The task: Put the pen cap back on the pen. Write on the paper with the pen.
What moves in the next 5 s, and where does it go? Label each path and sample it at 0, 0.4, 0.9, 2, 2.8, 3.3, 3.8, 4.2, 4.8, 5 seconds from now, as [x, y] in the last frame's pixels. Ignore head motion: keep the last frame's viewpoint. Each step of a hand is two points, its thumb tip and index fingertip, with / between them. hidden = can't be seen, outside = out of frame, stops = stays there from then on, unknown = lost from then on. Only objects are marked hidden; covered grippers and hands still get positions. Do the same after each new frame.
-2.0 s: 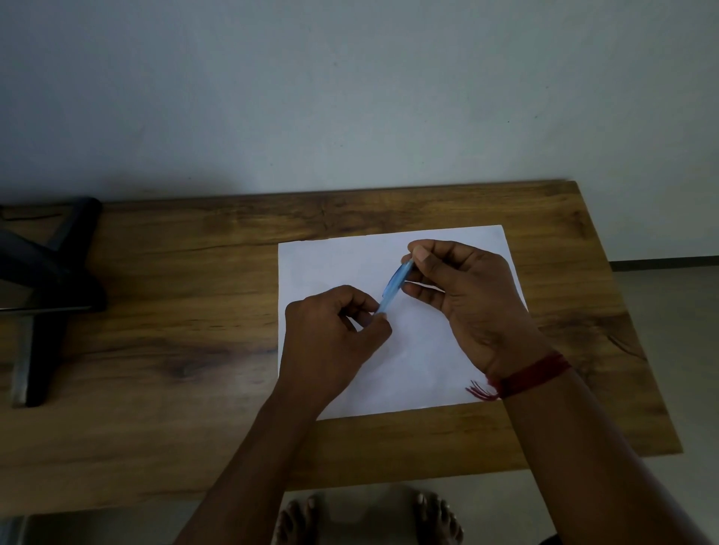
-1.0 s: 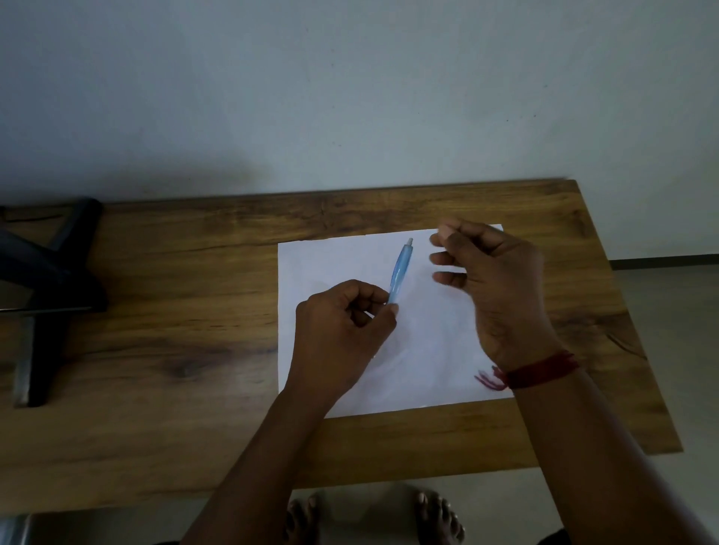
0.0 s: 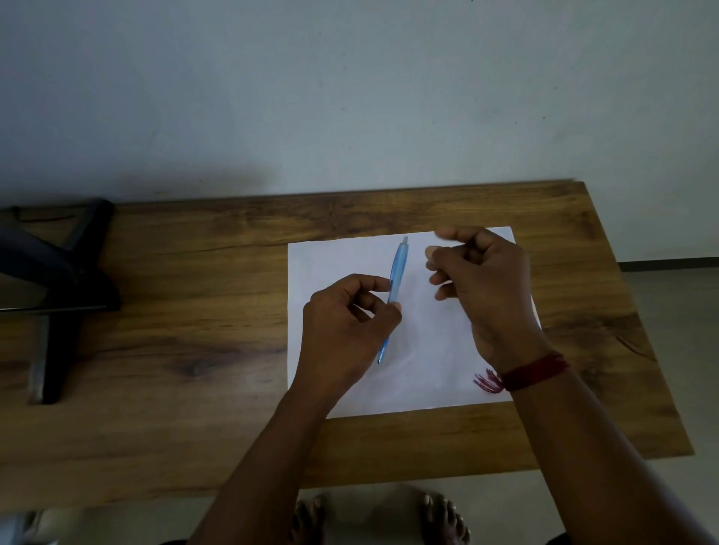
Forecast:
blue pen: [393, 297] [398, 298] [400, 299] [409, 290] [473, 296] [503, 334] [510, 342] [503, 346] [501, 349] [501, 360]
small translucent pen cap: [429, 251] [430, 237] [431, 240] [414, 229] [528, 258] [570, 305] [577, 312] [565, 314] [567, 319] [563, 325]
left hand: [399, 298]/[392, 286] [399, 303]/[394, 289] [399, 305]/[396, 289] [406, 289]/[416, 285] [316, 296]/[309, 288] [353, 359]/[318, 317] [344, 364]/[298, 318] [351, 368]/[304, 317] stops
right hand: [434, 247]/[437, 234] [437, 239]/[432, 230] [436, 243]/[431, 232] [412, 249]/[415, 217] [512, 260]/[489, 255] [564, 292]/[528, 321] [574, 296]/[537, 323] [561, 299]/[531, 321] [557, 308]/[532, 327] [554, 315]/[532, 335]

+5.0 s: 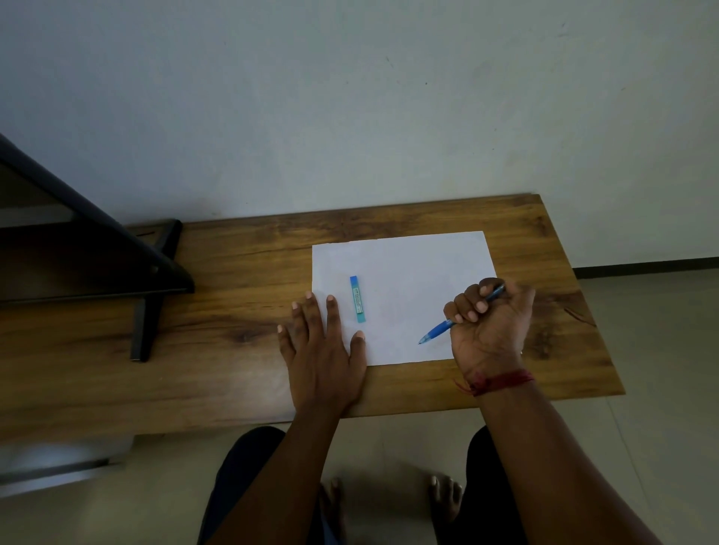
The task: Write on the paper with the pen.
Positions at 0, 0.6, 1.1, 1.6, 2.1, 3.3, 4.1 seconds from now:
right hand: [499, 283]/[480, 294] [506, 283]/[493, 293] [499, 277]/[489, 284] [487, 274]/[479, 279] [486, 271]/[477, 270] [490, 270]/[486, 269] [492, 270]/[489, 269]

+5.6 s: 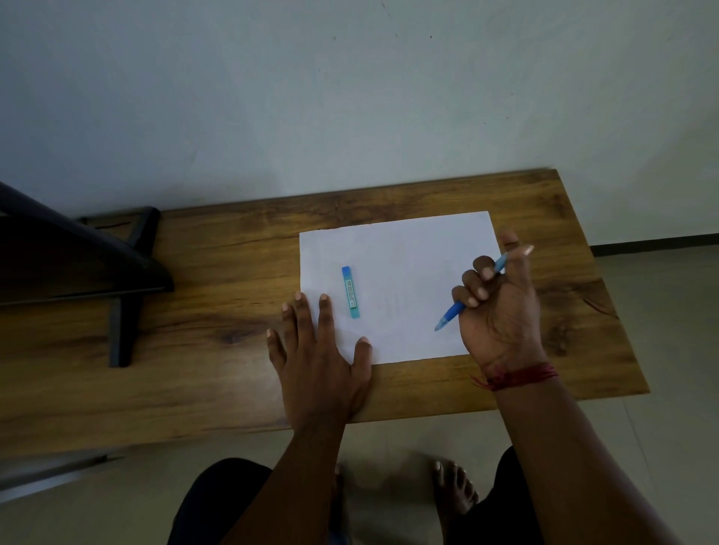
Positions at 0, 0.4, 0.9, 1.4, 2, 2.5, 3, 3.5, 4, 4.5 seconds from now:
small translucent pen cap: [504, 257] [530, 270] [527, 270] [529, 273] [527, 271] [526, 271] [526, 271] [524, 270] [517, 271] [511, 268]
right hand: [523, 245]/[489, 238] [529, 259]/[508, 283] [524, 262]/[506, 284] [524, 266]/[510, 286] [522, 264]/[506, 286] [520, 263]/[506, 284] [520, 264]/[506, 285] [520, 264]/[506, 284] [512, 263]/[499, 282] [506, 262]/[490, 282]

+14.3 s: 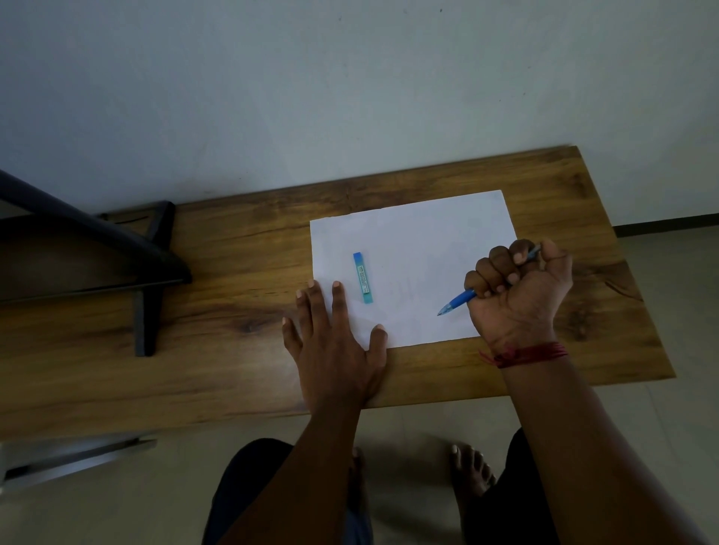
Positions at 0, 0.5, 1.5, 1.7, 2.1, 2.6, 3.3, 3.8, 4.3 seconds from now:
blue pen: [489, 282] [487, 286] [485, 283] [487, 283] [485, 289] [507, 305] [519, 324] stops
small translucent pen cap: [538, 248] [533, 253] [533, 251] [535, 250] [537, 257] [567, 279] [585, 297] [583, 307] [586, 302]
left hand: [378, 325]/[334, 286] [378, 325]/[333, 285] [378, 326]/[332, 286] [378, 326]/[332, 286] [376, 326]/[332, 286] [374, 326]/[333, 279] [361, 353]/[318, 298] [355, 359]/[314, 304] [355, 365]/[315, 310]
right hand: [530, 244]/[516, 264] [525, 248]/[513, 264] [523, 248]/[513, 264] [528, 246]/[515, 264] [524, 253]/[514, 271] [553, 270]/[544, 292] [573, 286]/[559, 315] [570, 294]/[556, 321] [571, 292]/[562, 318]

